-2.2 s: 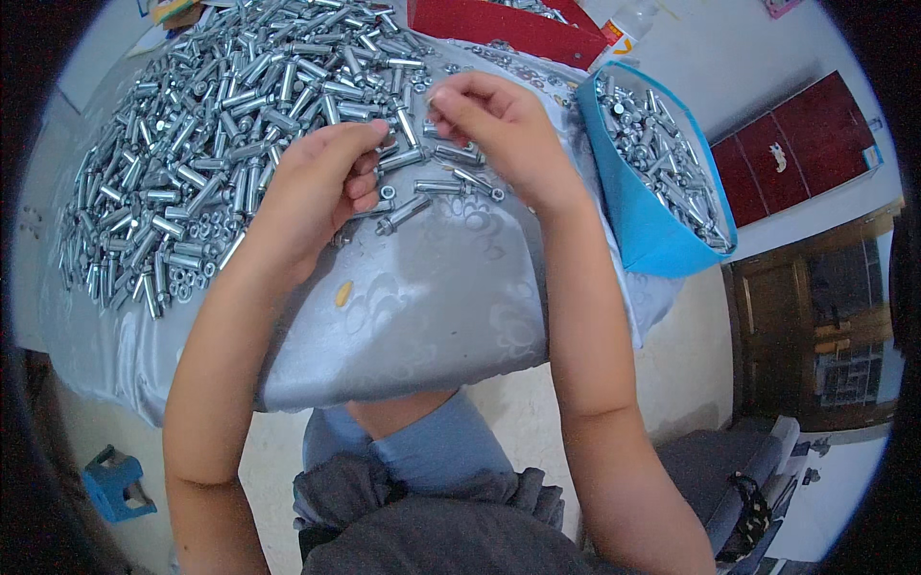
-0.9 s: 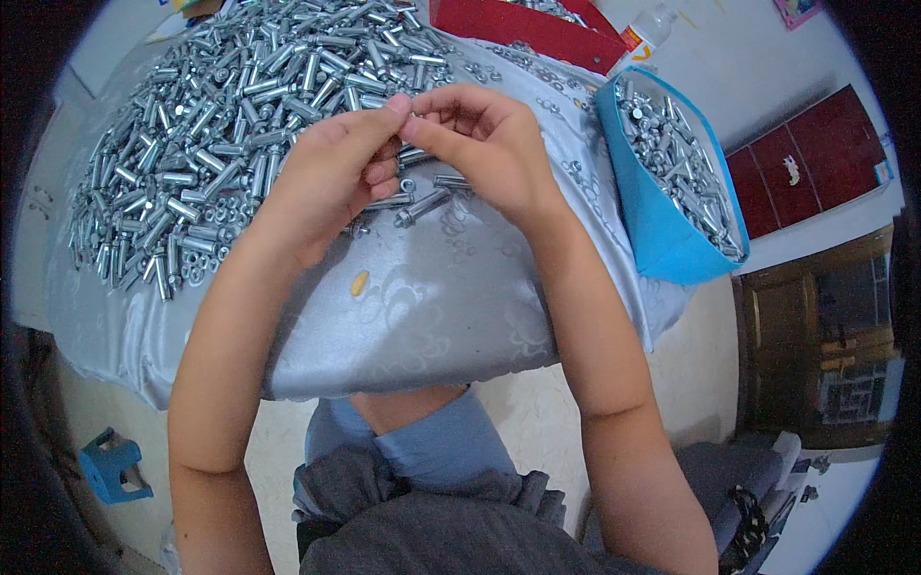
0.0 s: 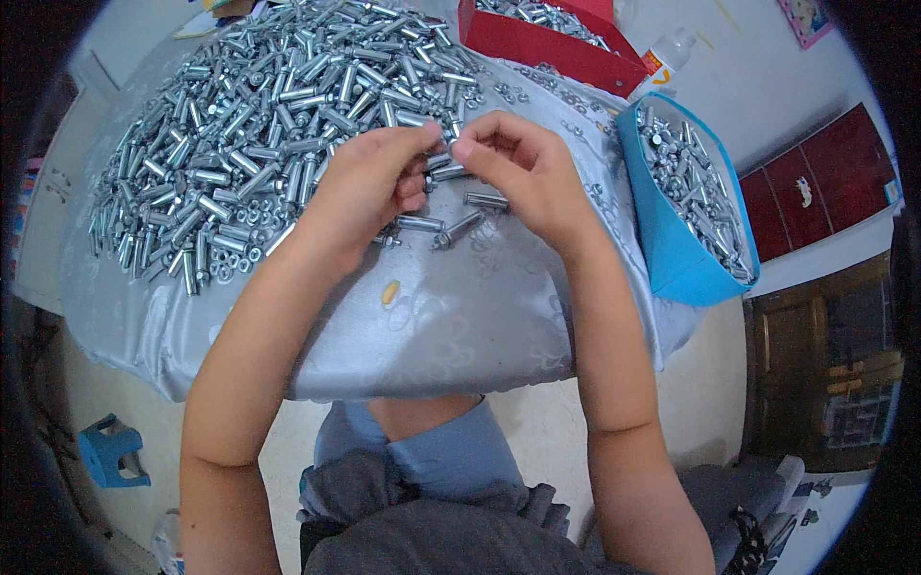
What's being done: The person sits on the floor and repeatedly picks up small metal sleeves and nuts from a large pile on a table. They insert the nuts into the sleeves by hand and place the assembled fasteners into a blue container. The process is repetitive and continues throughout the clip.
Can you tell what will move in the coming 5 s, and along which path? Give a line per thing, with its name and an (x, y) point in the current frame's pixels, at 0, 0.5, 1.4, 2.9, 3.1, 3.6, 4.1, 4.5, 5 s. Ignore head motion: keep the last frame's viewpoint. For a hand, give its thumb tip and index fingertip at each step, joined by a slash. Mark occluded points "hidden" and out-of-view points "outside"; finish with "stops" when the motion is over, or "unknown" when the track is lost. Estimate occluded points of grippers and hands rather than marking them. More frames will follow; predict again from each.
silver sleeved anchor bolt: hidden (435, 161) (443, 162) (439, 188) (428, 169) (420, 153) (424, 157) stops
silver hex nut: (455, 145) (463, 149) (464, 157) (459, 190) (447, 164) (440, 150) (447, 156) stops
left hand: (434, 127)/(430, 151) (444, 135)/(434, 163) (447, 120)/(448, 170) (452, 135)/(455, 176) (439, 127)/(450, 161) (416, 110)/(426, 143) (424, 114)/(426, 152) (425, 117)/(427, 155) (425, 122)/(428, 156)
right hand: (460, 153)/(460, 156) (467, 146)/(464, 162) (471, 154)/(461, 149) (474, 186)/(460, 179) (459, 163)/(446, 144) (452, 167)/(446, 146) (450, 177)/(452, 142) (460, 187)/(466, 159) (446, 185)/(459, 146)

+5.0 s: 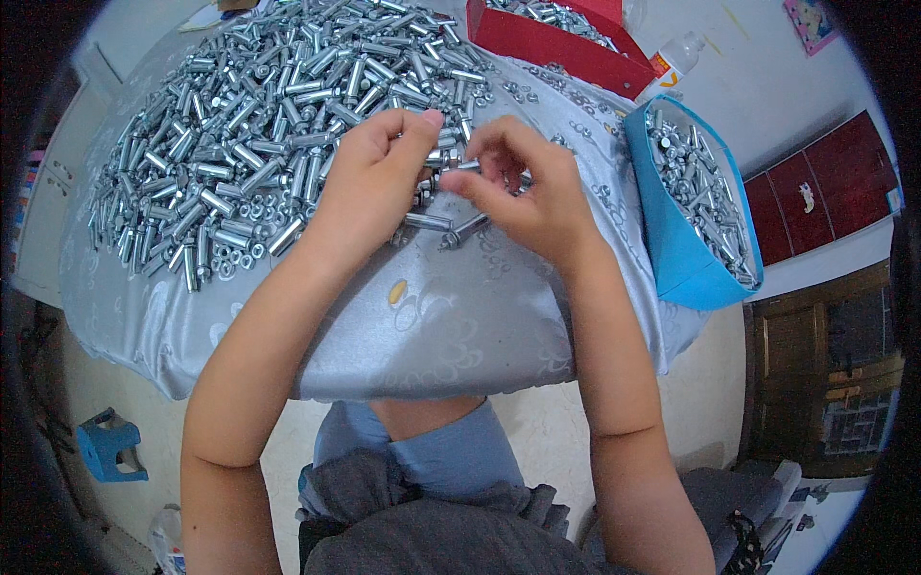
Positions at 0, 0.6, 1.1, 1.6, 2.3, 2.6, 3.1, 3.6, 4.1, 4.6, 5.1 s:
silver hex nut: (452, 158) (455, 164) (452, 165) (453, 158) (463, 151) (469, 148) hidden hidden hidden hidden hidden
left hand: (436, 118)/(437, 152) (443, 120)/(440, 162) (444, 122)/(435, 165) (440, 118)/(438, 161) (456, 135)/(444, 141) (451, 130)/(454, 136) (457, 379)/(467, 367) (350, 79)/(388, 98) (241, 93)/(248, 81) (217, 97)/(220, 89) (216, 86)/(217, 84)
right hand: (456, 183)/(469, 143) (452, 184)/(466, 153) (458, 187)/(468, 153) (453, 182)/(459, 147) (465, 150)/(471, 192) (486, 124)/(492, 174) (597, 97)/(596, 128) (522, 135)/(515, 125) (504, 148)/(502, 140) (498, 155)/(499, 142) (500, 157)/(499, 140)

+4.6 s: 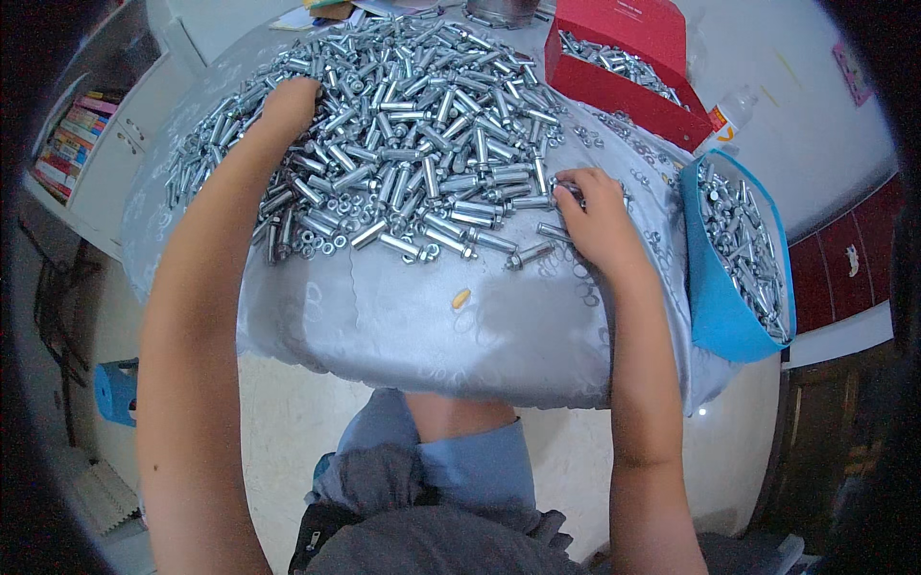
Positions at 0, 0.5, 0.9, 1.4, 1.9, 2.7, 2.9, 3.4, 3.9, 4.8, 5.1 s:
silver threaded bolt: hidden hidden hidden hidden hidden hidden hidden hidden (460, 81) (511, 154) (516, 164)
left hand: (308, 97)/(311, 91) (308, 87)/(309, 85) (311, 80)/(312, 80) (303, 84)/(313, 79) (309, 81)/(314, 78) (315, 82)/(314, 82) (314, 80)/(315, 80) (312, 67)/(317, 61) (453, 88)/(460, 79) (499, 161)/(504, 147) (503, 171)/(508, 158)
right hand: (563, 193)/(565, 181) (565, 194)/(565, 179) (565, 194)/(565, 180) (559, 193)/(555, 180) (560, 193)/(556, 178) (564, 193)/(560, 179) (565, 196)/(562, 183) (563, 194)/(562, 185) (569, 194)/(566, 186) (611, 179)/(613, 165) (622, 192)/(627, 180)

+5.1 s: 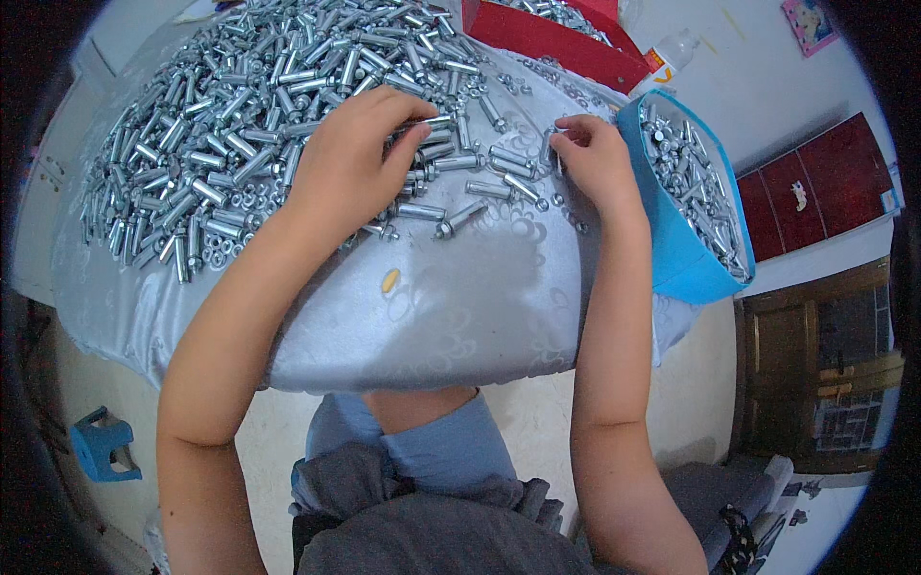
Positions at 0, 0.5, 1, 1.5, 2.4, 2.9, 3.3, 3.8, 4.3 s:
silver threaded bolt: (435, 121) (433, 130) (413, 95) (417, 102) (435, 102) (443, 101) (472, 128) (413, 142) (394, 134)
silver metal sleeve: (509, 155) (506, 155) (457, 140) (452, 134) (499, 104) (496, 107) (477, 127) (400, 143) (382, 136)
left hand: (420, 130)/(425, 115) (425, 138)/(429, 122) (420, 115)/(419, 98) (424, 106)/(429, 80) (419, 90)/(427, 83) (423, 94)/(430, 89) (446, 133)/(451, 136) (461, 125)/(449, 150) (440, 122)/(436, 142)
right hand: (556, 139)/(561, 127) (512, 156)/(522, 139) (468, 151)/(466, 138) (466, 154)/(458, 134) (500, 112)/(500, 91) (495, 110)/(498, 97) (472, 135)/(481, 120) (463, 143)/(458, 128) (586, 150)/(586, 140)

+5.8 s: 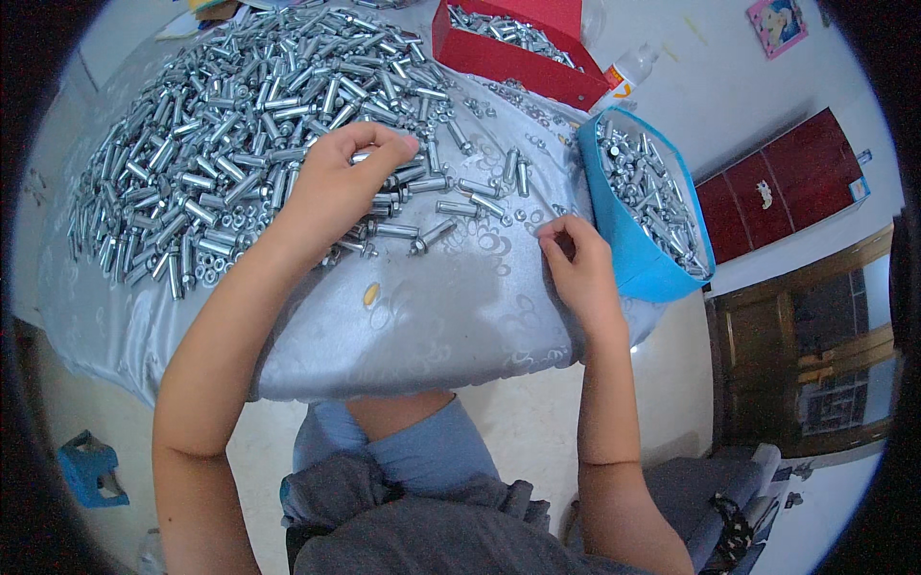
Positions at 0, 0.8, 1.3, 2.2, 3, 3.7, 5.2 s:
silver threaded bolt: (371, 155) (385, 162) (378, 154) (388, 149) (399, 163) hidden hidden
silver hex nut: (507, 220) (507, 220) (507, 220) hidden hidden hidden (432, 164)
small metal washer: hidden (557, 240) (556, 238) (435, 143) (419, 156) hidden hidden
left hand: (410, 145)/(406, 158) (424, 158)/(411, 170) (418, 145)/(406, 155) (415, 135)/(417, 153) (412, 137)/(401, 158) (420, 139)/(413, 174) (413, 146)/(415, 178)
right hand: (550, 241)/(552, 235) (569, 252)/(571, 242) (563, 246)/(567, 234) (444, 143)/(435, 132) (428, 159)/(425, 149) (424, 163)/(424, 146) (441, 168)/(436, 152)

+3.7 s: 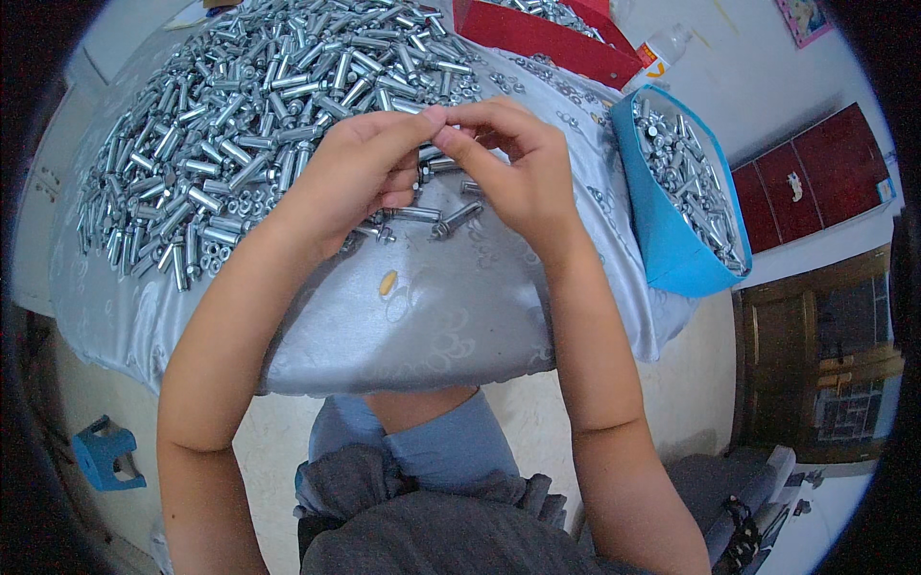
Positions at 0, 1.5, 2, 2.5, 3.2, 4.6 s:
silver threaded bolt: hidden hidden (410, 168) (405, 159) (406, 144) (398, 142)
silver hex nut: hidden (453, 136) (437, 174) (427, 164) (432, 144) (420, 142)
small metal washer: hidden hidden (422, 171) (415, 160) (420, 144) (410, 141)
left hand: (439, 112)/(433, 151) (432, 120)/(435, 156) (435, 125)/(422, 164) (428, 108)/(425, 149) (415, 97)/(418, 135) (408, 95)/(412, 130)
right hand: (445, 139)/(445, 121) (465, 144)/(458, 127) (444, 178)/(437, 164) (438, 169)/(430, 147) (426, 172)/(447, 138) (422, 162)/(426, 139)

